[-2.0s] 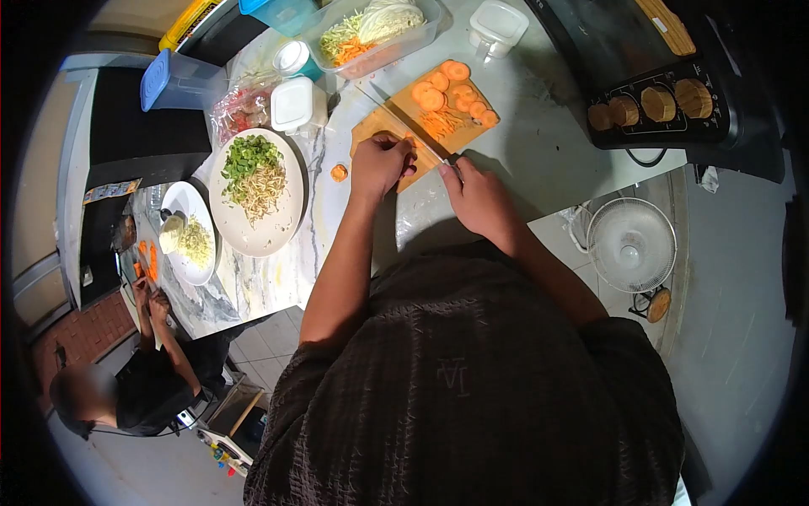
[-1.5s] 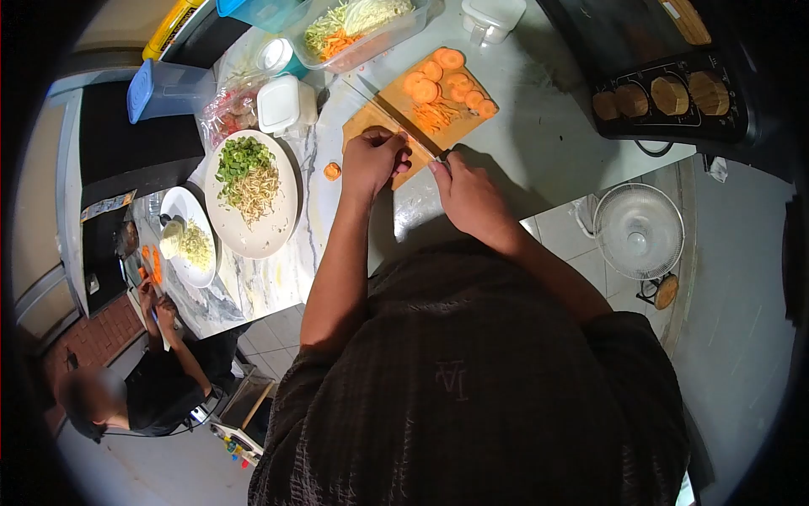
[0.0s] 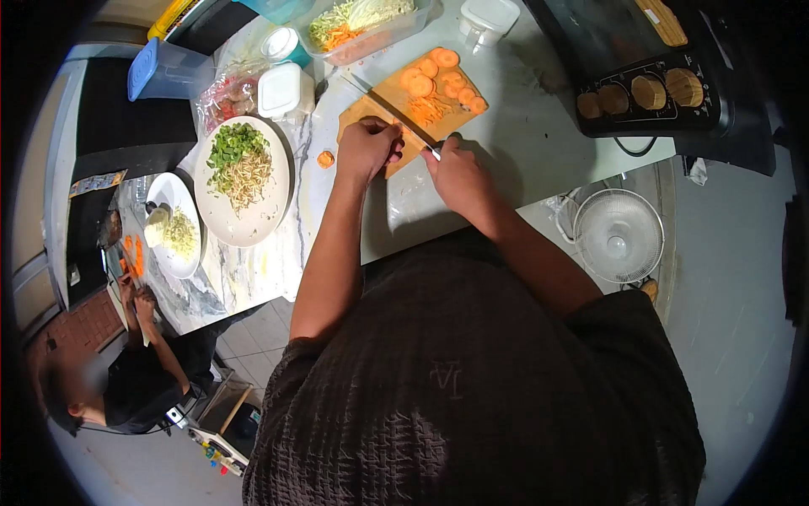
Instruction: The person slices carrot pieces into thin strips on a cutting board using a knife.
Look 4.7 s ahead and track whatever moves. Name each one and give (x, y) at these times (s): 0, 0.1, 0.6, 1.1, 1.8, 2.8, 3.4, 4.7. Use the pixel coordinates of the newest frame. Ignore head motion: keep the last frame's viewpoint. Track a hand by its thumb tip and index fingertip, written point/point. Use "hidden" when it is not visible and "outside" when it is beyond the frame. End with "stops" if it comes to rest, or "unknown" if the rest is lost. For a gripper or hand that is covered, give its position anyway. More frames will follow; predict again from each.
right hand: (428, 158)/(454, 158) (433, 156)/(459, 156) (442, 153)/(458, 159) (439, 151)/(448, 165) (436, 157)/(445, 168) (423, 154)/(440, 158) (449, 165)/(465, 173) (446, 169)/(461, 178)

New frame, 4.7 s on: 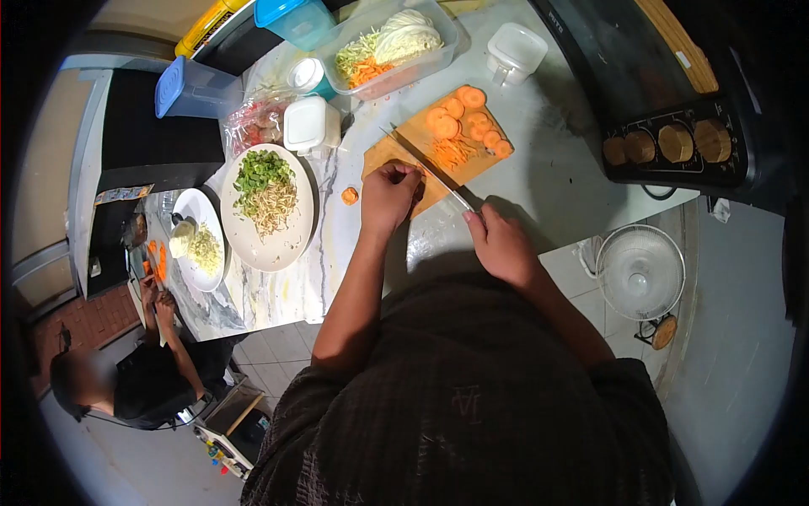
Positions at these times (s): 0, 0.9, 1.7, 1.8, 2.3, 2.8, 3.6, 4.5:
right hand: (467, 216)/(482, 223) (462, 212)/(475, 220) (455, 212)/(470, 219) (452, 210)/(469, 215) (460, 212)/(477, 217) (467, 213)/(481, 222) (456, 215)/(471, 225) (449, 218)/(469, 222)

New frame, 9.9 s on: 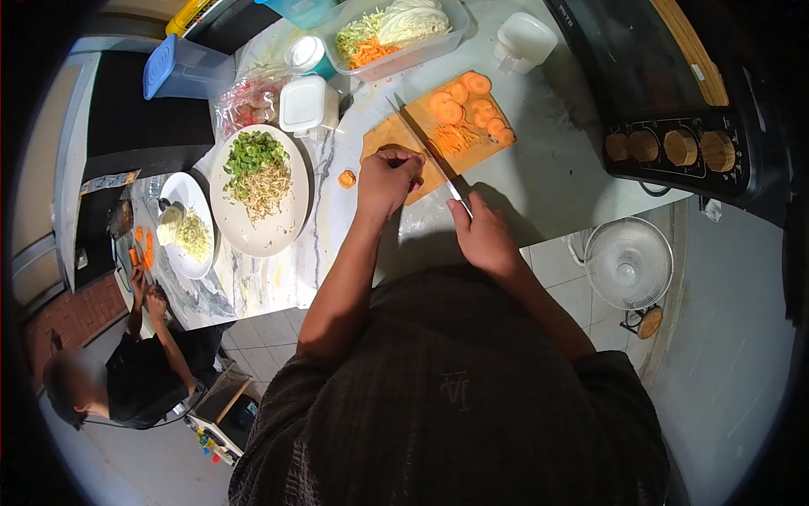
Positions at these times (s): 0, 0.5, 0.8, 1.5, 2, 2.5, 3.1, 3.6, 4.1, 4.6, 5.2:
kitchen knife: (432, 152) (429, 150) (427, 150) (435, 154) (451, 166) (463, 176) (497, 151) (530, 125) (519, 122) (443, 160) (451, 155)
round carrot slice: (450, 113) (450, 113) (450, 113) (450, 113) (450, 113) (450, 113) (450, 113) (452, 108) (455, 104) (396, 159) (417, 150)
left hand: (421, 158)/(419, 165) (421, 158)/(419, 165) (421, 158)/(419, 166) (424, 157)/(422, 166) (417, 144)/(402, 140) (436, 152)/(416, 143) (385, 116)/(379, 112) (472, 113)/(478, 99) (448, 113)/(448, 105) (392, 171)/(385, 163) (412, 160)/(400, 150)
right hand: (453, 202)/(468, 208) (449, 205)/(466, 208) (449, 205)/(468, 208) (462, 199)/(480, 201) (480, 196)/(497, 193) (480, 202)/(498, 196) (513, 196)/(524, 206) (544, 176)/(545, 194) (533, 175)/(534, 190) (485, 198)/(499, 215) (480, 197)/(494, 205)

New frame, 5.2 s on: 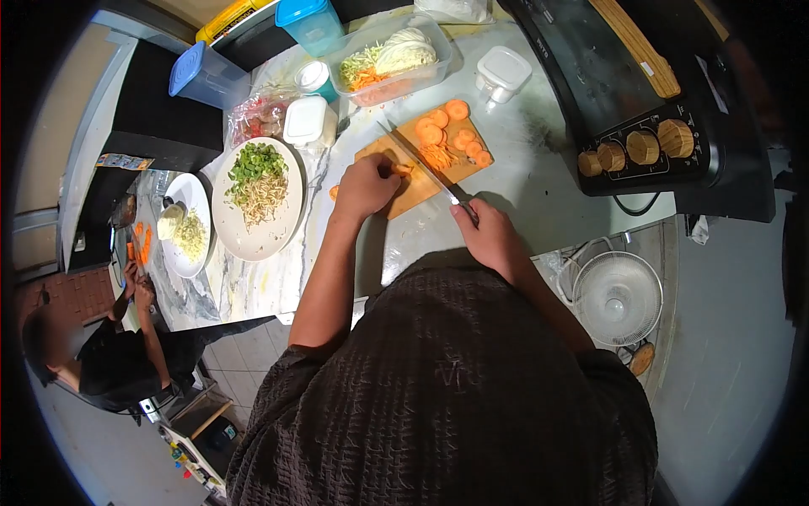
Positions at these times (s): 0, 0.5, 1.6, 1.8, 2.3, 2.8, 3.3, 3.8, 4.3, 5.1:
kitchen knife: (431, 171) (425, 169) (414, 162) (413, 162) (412, 161) (413, 163) (409, 158) (417, 158) (413, 158) (444, 171)
left hand: (396, 176)/(387, 168) (400, 165)/(394, 181) (405, 167)/(402, 181) (406, 166)/(402, 177) (405, 166)/(401, 177) (407, 167)/(402, 178) (406, 165)/(401, 178) (406, 168)/(402, 181) (405, 167)/(401, 178) (397, 159)/(393, 156)
right hand: (456, 209)/(470, 220) (452, 207)/(467, 219) (440, 207)/(455, 213) (439, 206)/(455, 212) (439, 206)/(455, 213) (438, 205)/(454, 211) (438, 200)/(457, 203) (444, 199)/(461, 202) (441, 198)/(460, 197) (468, 207)/(488, 209)

